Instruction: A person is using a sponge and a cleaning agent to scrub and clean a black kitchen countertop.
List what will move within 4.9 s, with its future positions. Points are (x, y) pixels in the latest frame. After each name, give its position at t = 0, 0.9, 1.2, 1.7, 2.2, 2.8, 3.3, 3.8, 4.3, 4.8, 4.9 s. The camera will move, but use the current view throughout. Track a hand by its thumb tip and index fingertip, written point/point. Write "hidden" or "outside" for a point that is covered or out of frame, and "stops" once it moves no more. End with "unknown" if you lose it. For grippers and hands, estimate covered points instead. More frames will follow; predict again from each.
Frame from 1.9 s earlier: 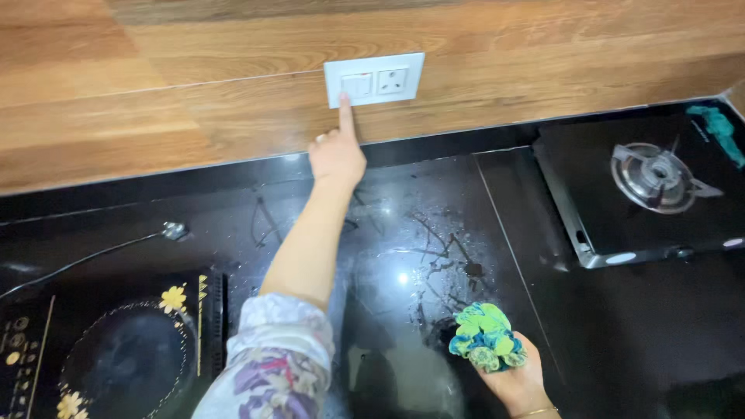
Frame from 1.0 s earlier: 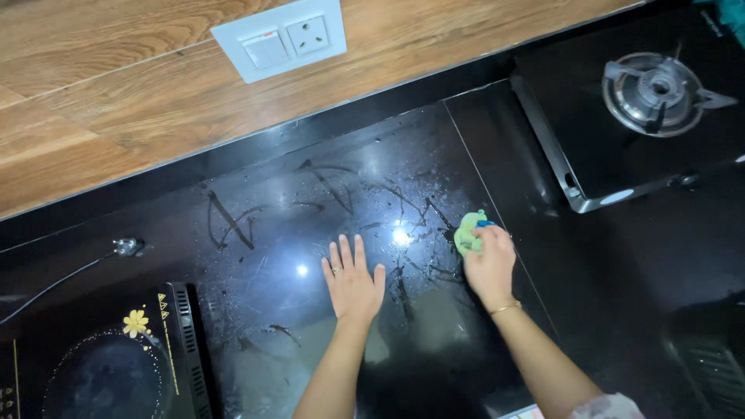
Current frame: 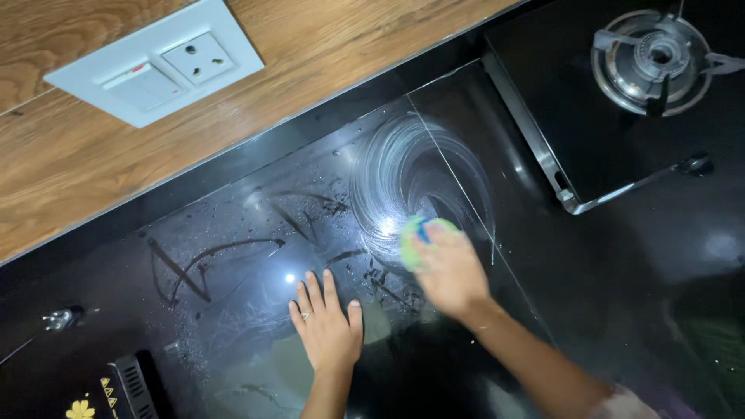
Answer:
green and blue scrubbing cloth: (424, 241) (387, 237) (485, 158) (341, 187) (509, 169) (503, 265) (683, 267) (581, 228) (699, 201) outside outside
left hand: (353, 301)/(326, 271) (357, 298)/(331, 268) (357, 301)/(327, 269) (355, 302)/(328, 270) (354, 301)/(328, 270) (362, 305)/(337, 275) (415, 279)/(398, 257) (555, 247)/(547, 209) (561, 232)/(548, 193) (551, 227)/(535, 194) (551, 227)/(534, 193)
right hand: (412, 268)/(405, 233) (388, 253)/(373, 224) (460, 184)/(473, 151) (340, 212)/(337, 179) (485, 191)/(497, 159) (494, 297)/(485, 264) (647, 275)/(677, 250) (568, 252)/(575, 220) (674, 224)/(685, 195) outside outside

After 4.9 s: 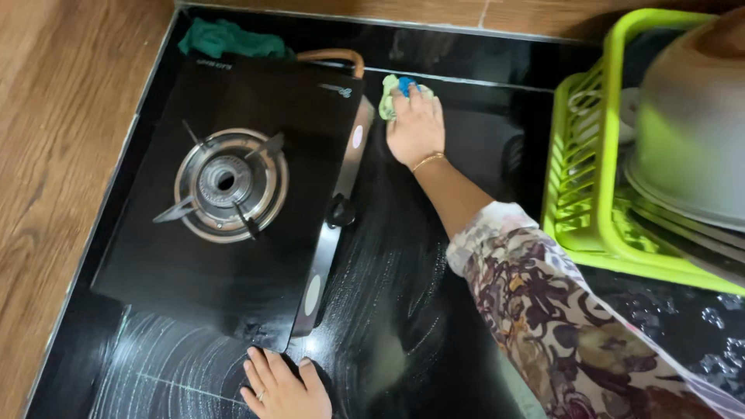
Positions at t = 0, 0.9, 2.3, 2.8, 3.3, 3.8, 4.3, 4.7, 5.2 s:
green and blue scrubbing cloth: (402, 95) (377, 159) (347, 320) (331, 248) (331, 264) (343, 295) (331, 283) (347, 330) (356, 192)
right hand: (393, 122)/(396, 92) (366, 187)/(366, 156) (353, 340)/(332, 319) (336, 268)/(328, 249) (333, 284)/(332, 254) (343, 285)/(340, 270) (337, 274)/(339, 259) (336, 325)/(337, 315) (361, 181)/(351, 170)

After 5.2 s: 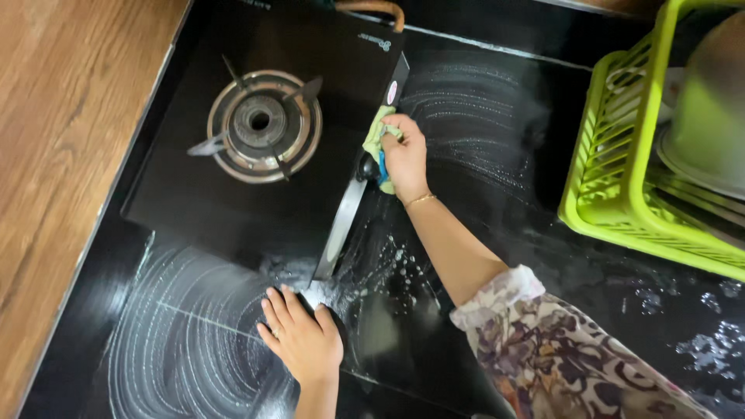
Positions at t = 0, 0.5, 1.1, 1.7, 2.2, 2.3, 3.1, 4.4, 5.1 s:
green and blue scrubbing cloth: (383, 144) (399, 94) (365, 217) (284, 239) (196, 205) (174, 199) (206, 270) (312, 196) (349, 66)
right hand: (389, 134)/(380, 122) (413, 88)/(410, 75) (374, 201)/(375, 203) (302, 248)/(279, 239) (205, 227)/(184, 201) (185, 218)/(162, 191) (228, 280)/(201, 280) (319, 207)/(314, 192) (361, 76)/(352, 65)

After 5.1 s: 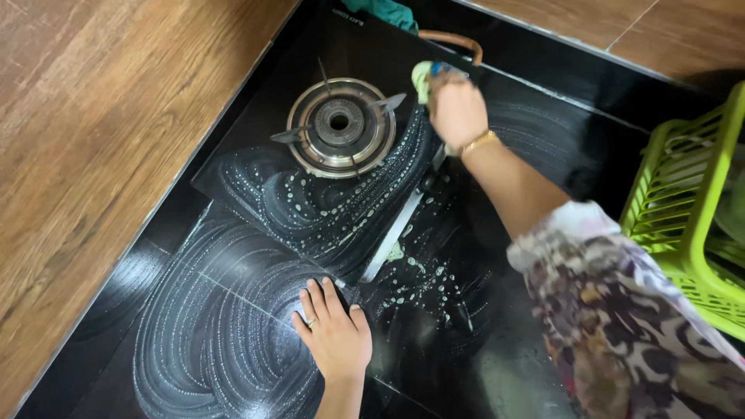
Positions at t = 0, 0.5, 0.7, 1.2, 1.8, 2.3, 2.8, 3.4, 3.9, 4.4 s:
green and blue scrubbing cloth: (431, 85) (419, 116) (445, 71) (462, 100) (454, 146) (444, 192) (414, 233) (401, 254) (365, 302) (484, 227)
right hand: (440, 95)/(433, 84) (429, 122)/(415, 111) (446, 80)/(440, 61) (469, 94)/(489, 74) (465, 148)/(472, 116) (447, 201)/(444, 170) (411, 241)/(418, 207) (407, 255)/(406, 218) (375, 312)/(359, 295) (495, 237)/(506, 201)

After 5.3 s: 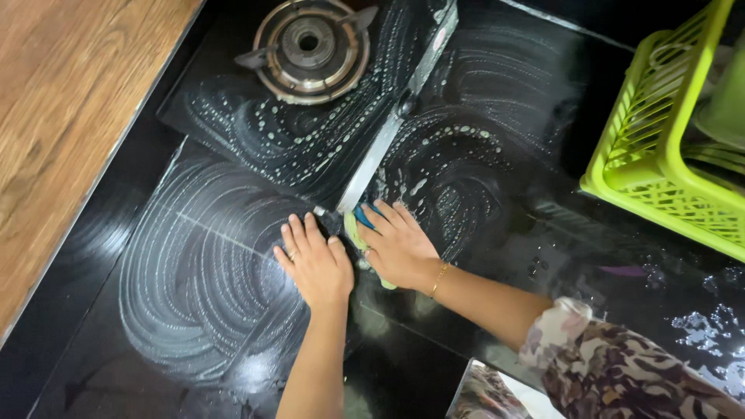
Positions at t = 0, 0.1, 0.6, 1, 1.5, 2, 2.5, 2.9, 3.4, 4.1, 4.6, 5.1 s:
green and blue scrubbing cloth: (363, 233) (352, 236) (300, 222) (221, 177) (182, 169) (114, 278) outside outside outside outside (80, 285) outside
left hand: (333, 241)/(306, 216) (330, 245)/(306, 219) (224, 321)/(193, 300) (182, 333)/(144, 321) (180, 332)/(137, 322) (165, 407)/(134, 390) outside outside outside outside outside outside
right hand: (365, 250)/(351, 221) (355, 258)/(341, 229) (290, 239)/(290, 201) (216, 193)/(214, 156) (173, 186)/(174, 151) (112, 296)/(109, 263) outside outside outside outside (90, 270)/(77, 295) outside

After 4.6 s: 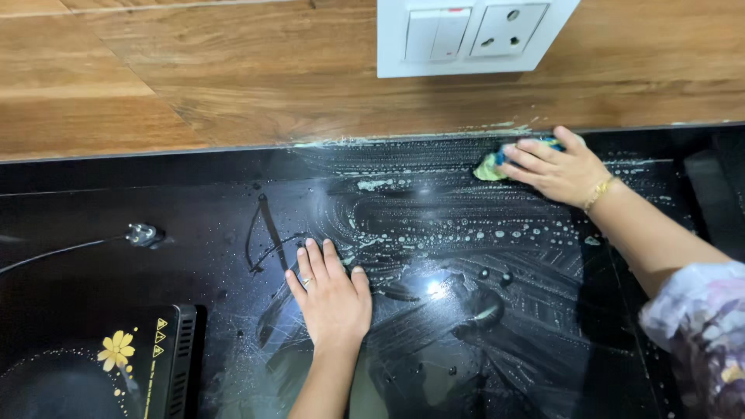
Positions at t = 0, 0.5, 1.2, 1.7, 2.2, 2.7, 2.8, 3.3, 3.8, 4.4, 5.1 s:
green and blue scrubbing cloth: (510, 159) (314, 163) (323, 162) (558, 154) (621, 148) (647, 150) (648, 150) (660, 145) (613, 151) (523, 226) (480, 194)
left hand: (356, 270)/(324, 243) (356, 272)/(325, 242) (359, 272)/(331, 242) (368, 269)/(343, 240) (370, 266)/(343, 238) (372, 267)/(347, 238) (372, 266)/(346, 237) (373, 261)/(342, 235) (374, 261)/(342, 234) (377, 262)/(346, 236) (366, 259)/(338, 235)
right hand: (529, 161)/(500, 162) (332, 172)/(304, 169) (343, 174)/(313, 167) (542, 182)/(550, 151) (592, 153)/(633, 142) (654, 143)/(658, 155) (659, 139)/(656, 153) (649, 144)/(682, 143) (583, 157)/(624, 148) (540, 221)/(514, 233) (481, 194)/(520, 171)

